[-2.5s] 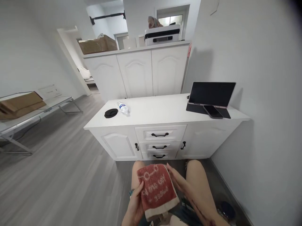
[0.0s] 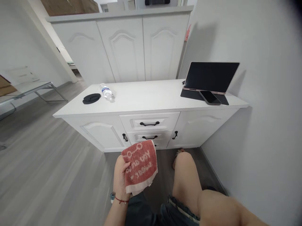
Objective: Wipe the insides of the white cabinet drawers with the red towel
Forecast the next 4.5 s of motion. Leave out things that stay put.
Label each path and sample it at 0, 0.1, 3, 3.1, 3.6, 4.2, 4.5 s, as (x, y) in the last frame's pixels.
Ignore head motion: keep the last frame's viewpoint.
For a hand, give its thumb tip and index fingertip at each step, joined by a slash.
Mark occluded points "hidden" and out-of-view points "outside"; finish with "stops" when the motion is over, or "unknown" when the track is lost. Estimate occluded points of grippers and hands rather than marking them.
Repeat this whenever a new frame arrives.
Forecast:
red towel with white lettering: (140, 166) (138, 166) hidden hidden hidden (127, 156) (133, 142)
white drawer with black handle: (150, 137) (150, 137) (151, 148) (151, 149) (152, 157) stops

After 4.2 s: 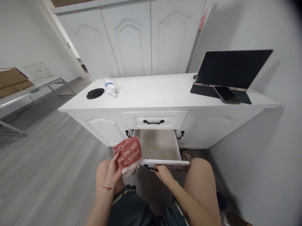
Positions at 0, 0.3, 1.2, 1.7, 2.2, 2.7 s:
red towel with white lettering: (129, 154) (137, 140) (145, 147) (144, 138) (155, 136) (165, 140)
left hand: (122, 151)/(126, 151) (137, 137)/(138, 136) (154, 158)/(150, 148) (150, 142)/(148, 135) (161, 138)/(156, 134) (164, 147)/(169, 139)

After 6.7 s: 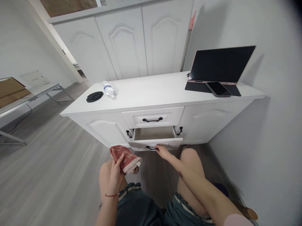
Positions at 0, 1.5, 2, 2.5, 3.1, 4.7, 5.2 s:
red towel with white lettering: (126, 159) (157, 137) (173, 137) (167, 141) (145, 146) hidden hidden
left hand: (124, 154)/(124, 153) (165, 141)/(164, 144) (178, 143)/(178, 144) (167, 148)/(173, 144) (145, 152)/(149, 145) unknown
right hand: (154, 150)/(154, 148) (164, 168)/(161, 165) (165, 170)/(165, 166) (170, 170)/(166, 166) (162, 154)/(159, 153) (156, 147)/(156, 143) (154, 150)/(149, 148)

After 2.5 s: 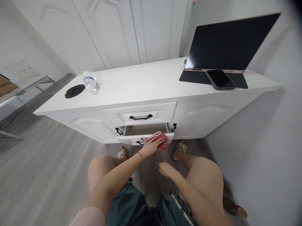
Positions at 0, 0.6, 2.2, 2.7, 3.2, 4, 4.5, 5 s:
red towel with white lettering: (158, 140) (135, 145) hidden hidden (151, 140) (115, 142) (98, 151) (105, 148)
left hand: (157, 147)/(164, 143) (135, 151)/(139, 144) unknown
right hand: (160, 170)/(157, 165) (152, 154)/(149, 152) (145, 147)/(146, 142) (141, 152)/(136, 149) (141, 154)/(136, 151) (147, 148)/(147, 144) (146, 144)/(146, 144) (145, 137)/(146, 137)

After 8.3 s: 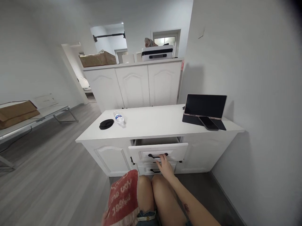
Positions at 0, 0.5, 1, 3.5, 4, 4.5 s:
red towel with white lettering: hidden hidden hidden (170, 147) (165, 145) (151, 146)
white drawer with black handle: (158, 151) (158, 157) (160, 161) hidden hidden (160, 167)
right hand: (158, 160)/(158, 157) (159, 165)/(159, 167) (161, 174)/(159, 174) unknown

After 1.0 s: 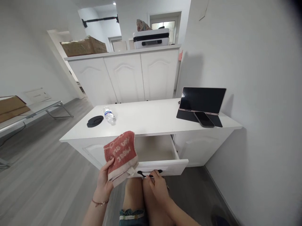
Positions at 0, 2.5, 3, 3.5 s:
red towel with white lettering: hidden (162, 146) (157, 143) (143, 144)

